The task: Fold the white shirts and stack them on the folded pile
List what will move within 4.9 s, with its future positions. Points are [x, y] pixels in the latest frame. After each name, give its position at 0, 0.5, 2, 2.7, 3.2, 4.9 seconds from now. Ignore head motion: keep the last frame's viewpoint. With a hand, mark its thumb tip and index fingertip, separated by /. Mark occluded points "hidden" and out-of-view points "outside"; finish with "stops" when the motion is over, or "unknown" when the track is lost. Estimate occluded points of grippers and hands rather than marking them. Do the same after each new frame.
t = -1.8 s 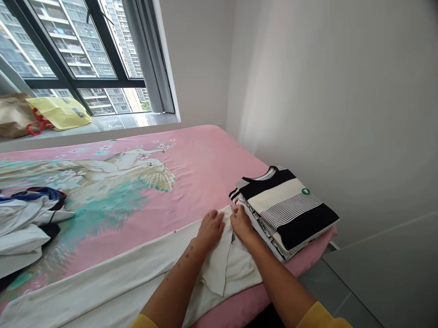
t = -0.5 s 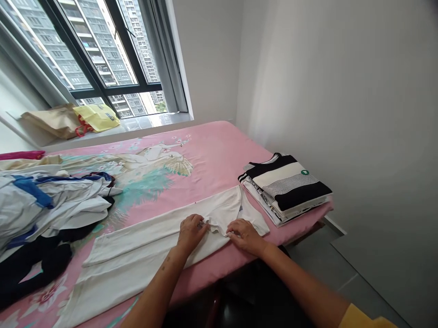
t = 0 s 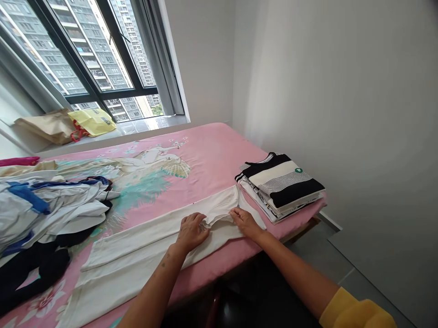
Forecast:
plain white T-shirt: [166, 246] [170, 243] [191, 243] [193, 241] [192, 241] hidden
left hand: [205, 228]/[207, 218] [197, 229]/[208, 224] [87, 279]/[78, 288] [93, 263]/[88, 280] [91, 265]/[89, 280] unknown
right hand: [231, 212]/[232, 219] [232, 217]/[235, 225] [207, 231]/[208, 216] [206, 228]/[207, 214] [206, 228]/[208, 215] [107, 279]/[110, 263]

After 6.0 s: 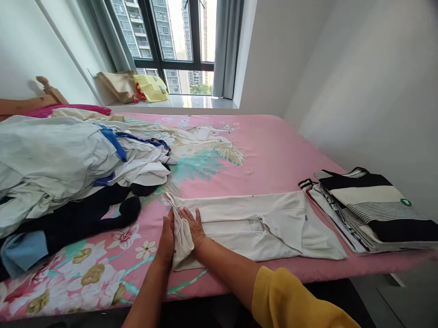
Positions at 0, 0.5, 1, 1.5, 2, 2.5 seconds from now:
plain white T-shirt: [250, 228] [260, 227] [262, 229] [264, 227] [261, 229] [260, 228]
left hand: [165, 216]/[177, 203] [200, 222]/[202, 210] [209, 226]/[207, 212] [200, 275]/[208, 247] [198, 262]/[208, 254] [210, 271]/[208, 261]
right hand: [181, 227]/[176, 213] [195, 243]/[194, 215] [219, 220]/[215, 207] [213, 206]/[217, 195] [206, 201]/[211, 201] [211, 199]/[212, 194]

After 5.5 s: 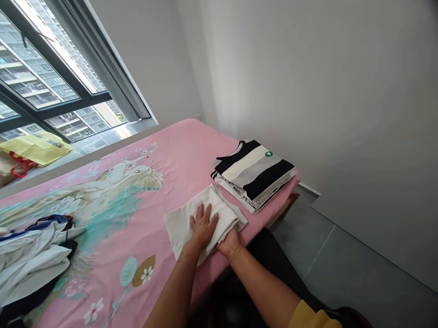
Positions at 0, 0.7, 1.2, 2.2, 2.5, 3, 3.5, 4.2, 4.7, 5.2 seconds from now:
left hand: [216, 214]/[210, 205] [215, 246]/[219, 231] [217, 244]/[220, 230] [185, 251]/[192, 237] [185, 251]/[192, 238] [192, 230]/[179, 215] [182, 279]/[172, 255] [211, 266]/[200, 239] [208, 260]/[209, 238] [217, 244]/[214, 224]
right hand: [225, 209]/[211, 207] [228, 242]/[226, 235] [217, 237]/[214, 242] [242, 248]/[236, 236] [204, 241]/[197, 233] [208, 226]/[208, 211] [209, 225]/[209, 210] [207, 224]/[208, 209] [250, 243]/[247, 238] [231, 225]/[233, 223]

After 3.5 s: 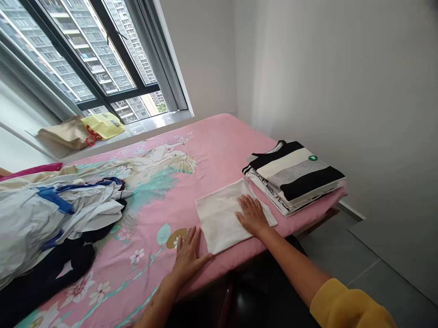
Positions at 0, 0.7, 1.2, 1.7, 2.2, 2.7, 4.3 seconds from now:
plain white T-shirt: [231, 215] [231, 215] [231, 215] [232, 212] [254, 220] [319, 238] [285, 163]
left hand: [209, 250]/[201, 228] [237, 247]/[228, 221] [235, 241]/[238, 223] [246, 230]/[244, 211] [240, 222]/[245, 205] [295, 236]/[290, 229] [283, 160]/[278, 161]
right hand: [238, 212]/[239, 198] [237, 210]/[238, 197] [283, 236]/[278, 231] [263, 215]/[265, 215] unknown

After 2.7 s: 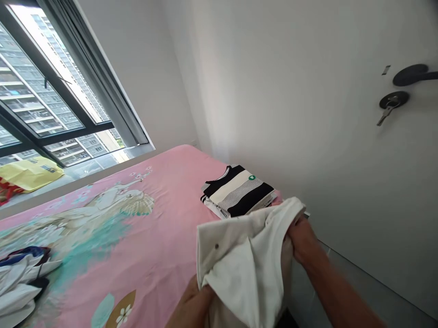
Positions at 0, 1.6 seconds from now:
plain white T-shirt: [246, 264] [233, 190]
left hand: [218, 273]/[224, 263] [227, 190]/[224, 190]
right hand: [275, 216]/[274, 208] [247, 173]/[250, 177]

